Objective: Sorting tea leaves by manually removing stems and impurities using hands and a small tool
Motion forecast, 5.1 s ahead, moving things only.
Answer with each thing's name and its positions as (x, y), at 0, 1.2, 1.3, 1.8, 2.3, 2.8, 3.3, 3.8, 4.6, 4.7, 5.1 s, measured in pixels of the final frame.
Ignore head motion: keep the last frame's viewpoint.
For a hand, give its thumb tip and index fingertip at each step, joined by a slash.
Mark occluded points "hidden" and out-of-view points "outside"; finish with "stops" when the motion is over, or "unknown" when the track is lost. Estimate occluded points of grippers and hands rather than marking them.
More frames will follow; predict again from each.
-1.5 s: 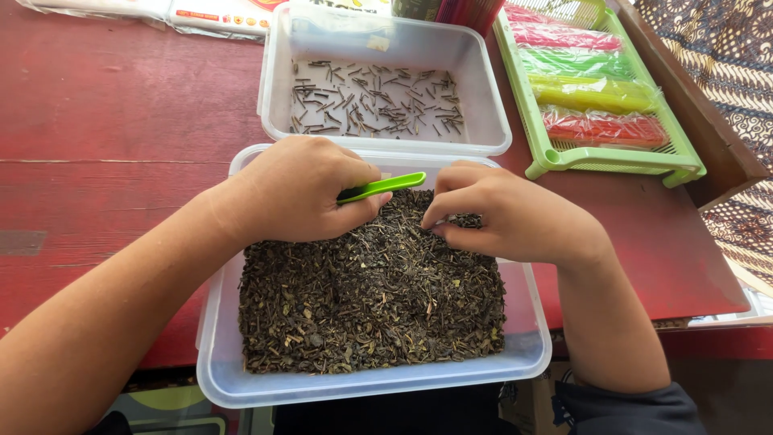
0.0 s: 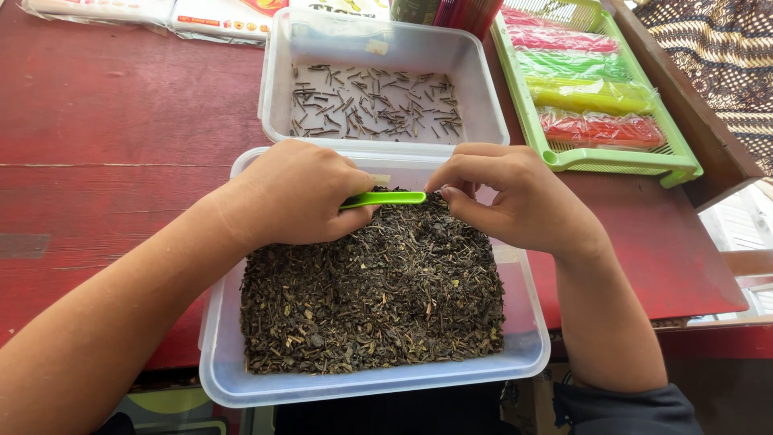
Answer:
small green plastic scoop: (384, 198) (387, 196) (388, 192) (369, 136) (370, 136) (372, 140) (374, 142) stops
left hand: (370, 209)/(341, 205) (372, 206)/(348, 197) (371, 203)/(349, 194) (356, 152)/(334, 157) (358, 153)/(333, 158) (354, 156)/(334, 164) (357, 162)/(336, 168) stops
right hand: (444, 189)/(433, 196) (439, 236)/(420, 253) (441, 240)/(428, 261) (425, 237)/(378, 235) (430, 234)/(423, 251) (424, 248)/(375, 244) (413, 256)/(360, 228) (408, 256)/(357, 230) (409, 263)/(358, 230) (411, 266)/(361, 234) (413, 258)/(361, 224)

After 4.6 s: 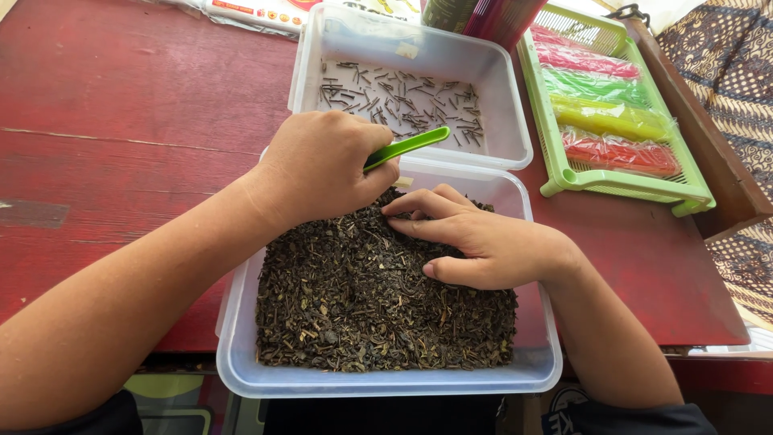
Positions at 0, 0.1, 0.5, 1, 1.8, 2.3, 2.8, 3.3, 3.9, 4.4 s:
small green plastic scoop: (406, 146) (406, 146) (406, 147) (407, 173) (404, 181) (409, 151) (409, 171) stops
left hand: (387, 159)/(362, 169) (387, 157)/(363, 170) (385, 162)/(361, 170) (384, 179)/(351, 170) (384, 188)/(353, 179) (390, 166)/(358, 170) (392, 180)/(360, 171) stops
right hand: (430, 267)/(380, 229) (432, 269)/(383, 233) (437, 262)/(387, 223) (490, 206)/(456, 179) (456, 220)/(432, 186) (419, 259)/(396, 243) (415, 269)/(389, 230) (416, 268)/(389, 230) (434, 245)/(397, 219) (512, 203)/(460, 161)

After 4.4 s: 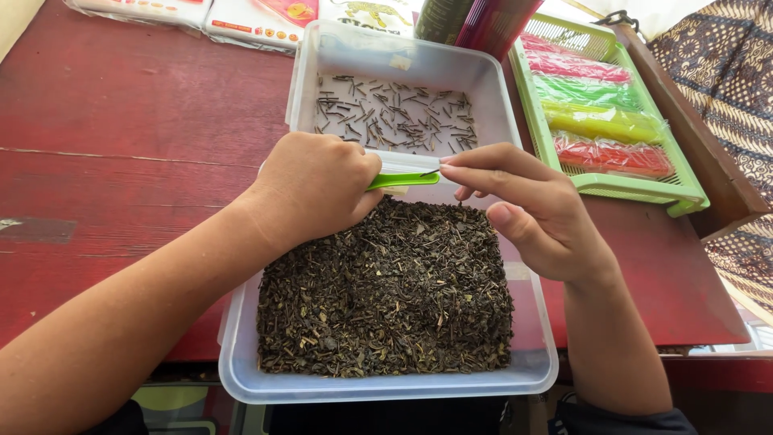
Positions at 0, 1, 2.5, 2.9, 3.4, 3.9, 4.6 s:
left hand: (384, 190)/(353, 181) (387, 184)/(361, 185) (381, 197)/(361, 194) stops
right hand: (497, 210)/(448, 170) (408, 256)/(394, 239) (459, 188)/(461, 180) (445, 186)/(451, 181) (468, 171)/(462, 187) (435, 231)/(424, 232) (451, 226)/(426, 233)

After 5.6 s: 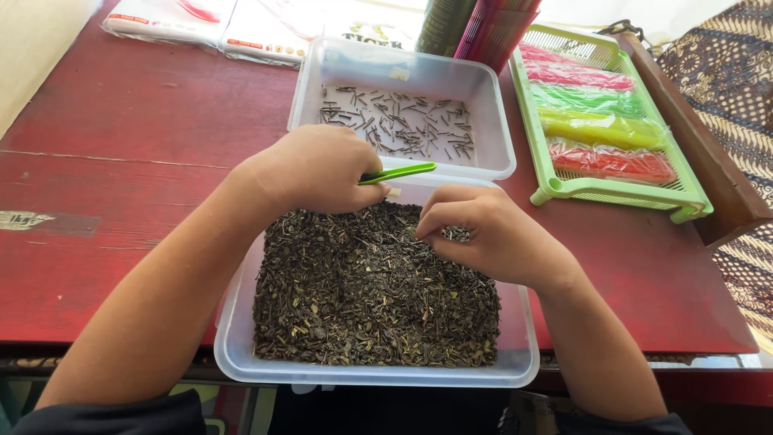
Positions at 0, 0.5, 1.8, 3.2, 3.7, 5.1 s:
small green plastic scoop: (399, 173) (399, 180) (402, 190) (409, 169) (405, 171) (406, 183)
right hand: (428, 237)/(421, 242) (446, 213)/(422, 224) (442, 189)/(429, 180) (424, 222)/(409, 207) (434, 230)/(408, 212) (457, 187)/(445, 164)

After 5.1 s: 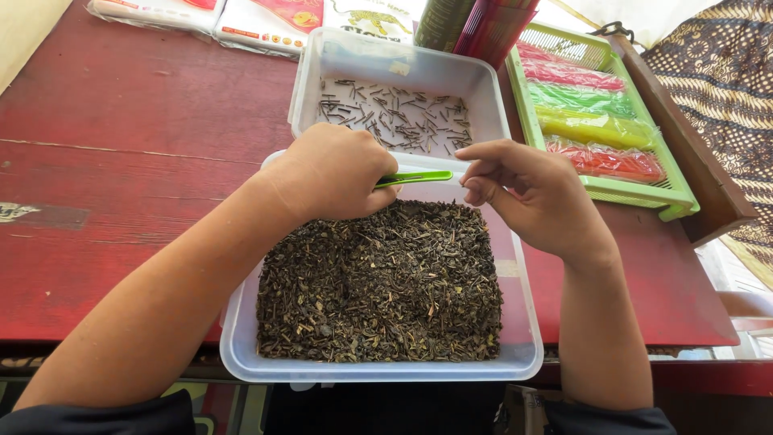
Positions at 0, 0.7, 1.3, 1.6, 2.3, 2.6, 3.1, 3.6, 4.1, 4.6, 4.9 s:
right hand: (469, 182)/(458, 158) (438, 227)/(435, 222) (446, 215)/(447, 212) (445, 213)/(454, 215) (455, 193)/(468, 207) (448, 180)/(459, 195) (428, 219)/(453, 234) (411, 287)/(417, 283) (420, 276)/(428, 275) (433, 242)/(424, 245) (440, 181)/(442, 179)

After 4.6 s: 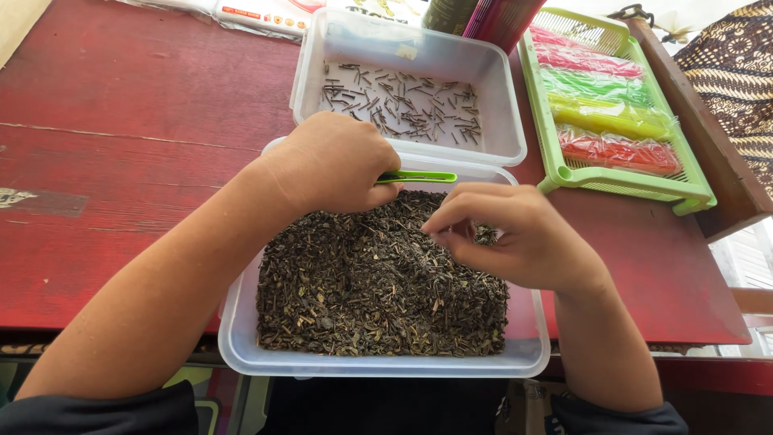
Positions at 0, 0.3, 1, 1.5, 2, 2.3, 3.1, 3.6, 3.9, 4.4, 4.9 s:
small green plastic scoop: (417, 176) (414, 176) (415, 177) (418, 119) (421, 150) (421, 158) (421, 156) (420, 156) (421, 155) (418, 158) (416, 163)
left hand: (395, 181)/(363, 185) (394, 180)/(364, 185) (392, 181)/(365, 184) (398, 131)/(368, 154) (398, 167)/(373, 166) (399, 175)/(374, 171) (400, 174)/(375, 171) (400, 172)/(368, 172) (401, 172)/(369, 172) (398, 166)/(362, 178) (401, 170)/(364, 182)
right hand: (438, 235)/(428, 238) (446, 170)/(449, 169) (453, 164)/(449, 163) (449, 192)/(448, 185) (399, 351)/(356, 313) (394, 343)/(361, 311) (396, 335)/(366, 307) (402, 319)/(376, 296) (405, 286)/(401, 285) (406, 259)/(395, 265) (446, 229)/(449, 222)

